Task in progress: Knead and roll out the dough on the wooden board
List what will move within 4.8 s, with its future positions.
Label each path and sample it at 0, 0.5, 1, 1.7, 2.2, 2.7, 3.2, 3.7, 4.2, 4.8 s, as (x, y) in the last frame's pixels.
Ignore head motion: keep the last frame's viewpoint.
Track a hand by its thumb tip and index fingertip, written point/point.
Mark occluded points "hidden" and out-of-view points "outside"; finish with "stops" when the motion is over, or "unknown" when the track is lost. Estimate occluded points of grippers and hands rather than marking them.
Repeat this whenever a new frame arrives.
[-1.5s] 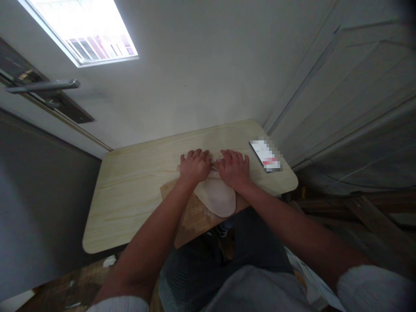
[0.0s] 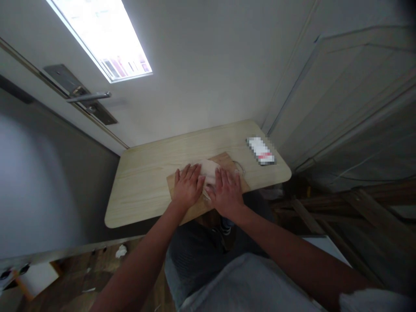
flat pale dough: (209, 176) (209, 176) (209, 176) (209, 176) (209, 176) (208, 174) (210, 175) (208, 173) (219, 164) (211, 178)
wooden rolling pin: (209, 180) (203, 185) (207, 182) (209, 180) (213, 183) (230, 174) (236, 177) (236, 176) (241, 176) (240, 181)
left hand: (203, 178)/(202, 166) (199, 194)/(198, 180) (193, 187)/(196, 181) (193, 192)/(192, 186) (207, 200)/(204, 196) (229, 202)/(219, 185) (221, 200)/(225, 195) (214, 194)/(219, 181) (217, 178)/(229, 170) (188, 184)/(193, 178)
right hand: (207, 188)/(217, 170) (208, 207)/(212, 187) (220, 185)/(219, 175) (224, 175)/(221, 169) (223, 166)/(227, 158) (231, 152)/(233, 161) (229, 153)/(230, 163) (230, 153)/(231, 162) (233, 151)/(230, 160) (226, 156)/(228, 166)

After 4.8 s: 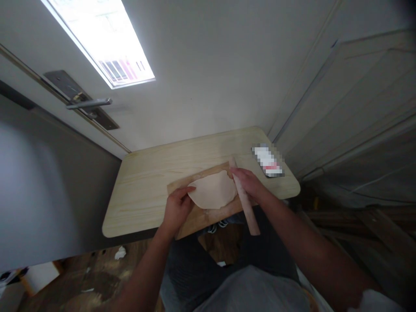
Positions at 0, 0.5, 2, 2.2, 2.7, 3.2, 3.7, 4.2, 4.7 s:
wooden rolling pin: (244, 197) (239, 192) (212, 191) (219, 190) (228, 190) (229, 190) (230, 186) (229, 179) (230, 177)
left hand: (189, 196)/(194, 189) (190, 198)/(193, 192) (194, 197)/(193, 189) (201, 196)/(200, 187) (210, 181)/(208, 185) (216, 172)/(215, 168) (217, 164)/(212, 169) (215, 155)/(210, 161) (216, 158)/(212, 163)
right hand: (230, 169)/(231, 178) (221, 169)/(225, 176) (229, 195)/(232, 188) (238, 194)/(240, 187) (244, 196)/(248, 192) (244, 194)/(250, 192) (243, 185)/(252, 186) (242, 171)/(251, 178) (244, 169)/(250, 177)

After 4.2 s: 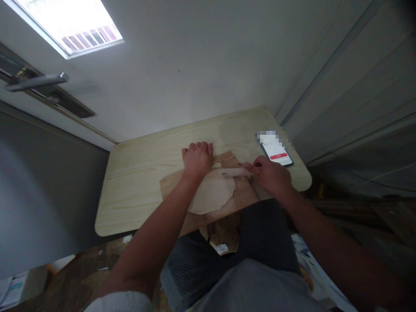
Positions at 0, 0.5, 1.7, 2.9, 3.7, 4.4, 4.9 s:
wooden rolling pin: (229, 172) (230, 170) (238, 190) (227, 185) (224, 175) (221, 170) (222, 171)
left hand: (212, 145)/(207, 151) (214, 148)/(209, 154) (205, 176)/(210, 172) (213, 175)/(210, 162) (209, 161)/(205, 164) (204, 149)/(200, 155) (207, 152)/(203, 156)
right hand: (245, 163)/(255, 170) (247, 160)/(253, 168) (267, 181)/(273, 194) (251, 172)/(250, 175) (246, 155)/(245, 158) (242, 146)/(243, 151) (240, 151)/(242, 156)

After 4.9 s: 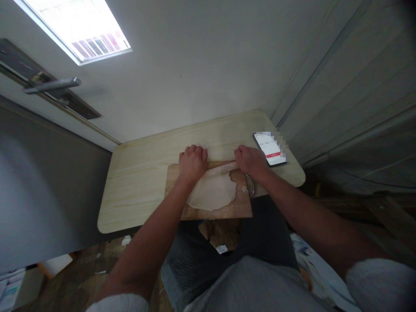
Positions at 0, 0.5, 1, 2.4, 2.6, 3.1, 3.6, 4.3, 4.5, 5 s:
flat pale dough: (211, 190) (211, 190) (211, 190) (211, 190) (211, 190) (211, 190) (212, 194) (215, 200) (215, 200) (201, 186)
wooden rolling pin: (220, 169) (224, 174) (227, 179) (240, 197) (240, 198) (232, 206) (245, 186) (246, 187) (246, 185) (245, 177)
left hand: (206, 150)/(203, 155) (211, 161)/(208, 156) (215, 172)/(213, 161) (226, 210)/(226, 193) (227, 214)/(227, 195) (229, 229)/(230, 207) (192, 187)/(188, 179) (212, 195)/(207, 190) (213, 192)/(213, 191) (192, 179)/(194, 175)
right hand: (238, 149)/(240, 155) (244, 160)/(244, 161) (247, 171)/(247, 172) (261, 210)/(263, 190) (259, 204)/(260, 188) (246, 208)/(242, 198) (250, 202)/(252, 201) (246, 204)/(249, 200) (246, 203)/(249, 201) (247, 193)/(251, 189)

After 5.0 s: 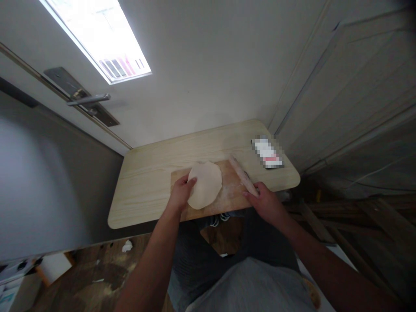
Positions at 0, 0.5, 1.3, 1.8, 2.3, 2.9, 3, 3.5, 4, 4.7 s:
wooden rolling pin: (244, 178) (245, 165) (246, 167) (227, 181) (228, 187) (229, 189) (230, 188) (233, 186) (236, 185) (241, 178)
wooden cutting board with metal handle: (210, 190) (213, 181) stops
left hand: (197, 178)/(198, 176) (201, 182)/(202, 179) (201, 184)/(200, 178) (203, 191)/(204, 190) (189, 179)/(188, 180) (219, 158)/(220, 154) (221, 158)/(222, 153) (227, 153)/(227, 150) (231, 151)/(229, 149) (215, 163)/(208, 157)
right hand: (246, 193)/(250, 190) (247, 177)/(252, 174) (249, 180)/(253, 176) (235, 193)/(235, 188) (238, 198)/(237, 190) (238, 201)/(243, 199) (239, 201)/(244, 200) (243, 201)/(247, 204) (245, 198)/(247, 204) (253, 191)/(252, 201)

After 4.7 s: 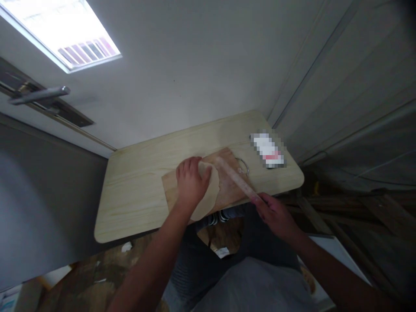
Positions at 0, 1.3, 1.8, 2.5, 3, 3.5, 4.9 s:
wooden rolling pin: (239, 181) (232, 194) (239, 200) (247, 193) (244, 185) (245, 185) (245, 198)
left hand: (209, 166)/(202, 159) (207, 210)/(204, 188) (221, 169)/(218, 160) (230, 158)/(227, 150) (232, 151)/(228, 145) (234, 149)/(230, 146) (212, 198)/(203, 181)
right hand: (254, 198)/(253, 207) (245, 207)/(245, 211) (256, 212)/(255, 214) (264, 198)/(268, 202) (266, 186)/(271, 193) (267, 183)/(272, 194) (260, 214)/(265, 216)

